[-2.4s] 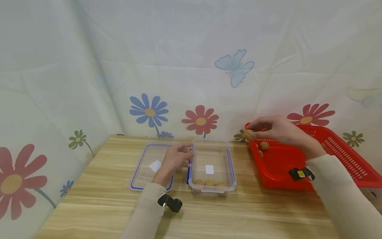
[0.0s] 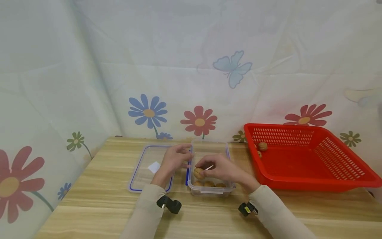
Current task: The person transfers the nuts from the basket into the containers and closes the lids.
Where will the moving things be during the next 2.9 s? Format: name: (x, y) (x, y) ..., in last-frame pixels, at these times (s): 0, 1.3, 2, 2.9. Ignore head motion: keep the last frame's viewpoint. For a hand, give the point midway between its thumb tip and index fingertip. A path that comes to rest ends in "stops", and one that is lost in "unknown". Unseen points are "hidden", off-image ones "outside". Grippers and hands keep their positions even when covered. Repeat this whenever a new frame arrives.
right hand: (194, 170) (194, 172) (203, 157) (230, 131)

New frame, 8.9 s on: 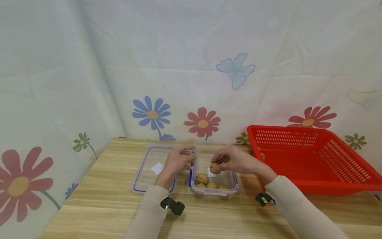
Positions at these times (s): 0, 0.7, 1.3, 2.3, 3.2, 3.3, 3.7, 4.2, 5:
brown walnut: (215, 168) (215, 176) (214, 180) stops
right hand: (210, 166) (208, 174) (208, 177) (224, 150) (252, 136) (254, 136) (257, 142) (255, 151) (256, 154)

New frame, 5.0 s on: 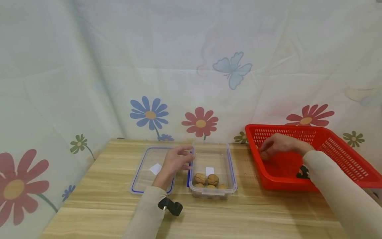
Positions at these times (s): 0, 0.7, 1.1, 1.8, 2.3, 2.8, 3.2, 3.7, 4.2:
brown walnut: (264, 155) (264, 137) (255, 135) (235, 150) (227, 165) (225, 174) (223, 177) stops
right hand: (255, 153) (256, 135) (248, 134) (229, 148) (221, 164) (218, 173) stops

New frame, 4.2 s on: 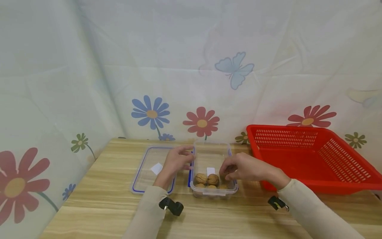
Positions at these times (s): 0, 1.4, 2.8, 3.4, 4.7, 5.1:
brown walnut: (225, 178) (220, 170) stops
pale brown walnut: (258, 148) (258, 148) hidden (262, 154) (264, 134) (253, 132)
right hand: (219, 176) (251, 136) (250, 147) (253, 152) (256, 134) (247, 131)

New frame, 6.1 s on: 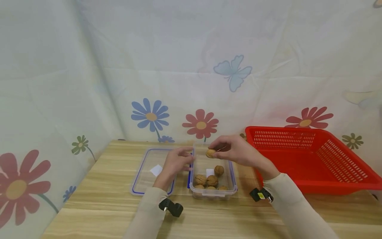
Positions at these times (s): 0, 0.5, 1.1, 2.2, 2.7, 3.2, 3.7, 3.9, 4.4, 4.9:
pale brown walnut: (211, 153) (204, 162) (203, 166) (204, 172) stops
left hand: (190, 152) (190, 152) (190, 152) (190, 152) (190, 152) (173, 146) (153, 148) (147, 151) (142, 158) (133, 164)
right hand: (207, 152) (200, 160) (198, 164) (198, 167) (197, 161) (183, 149) (170, 149) (167, 153) (168, 163) (166, 165)

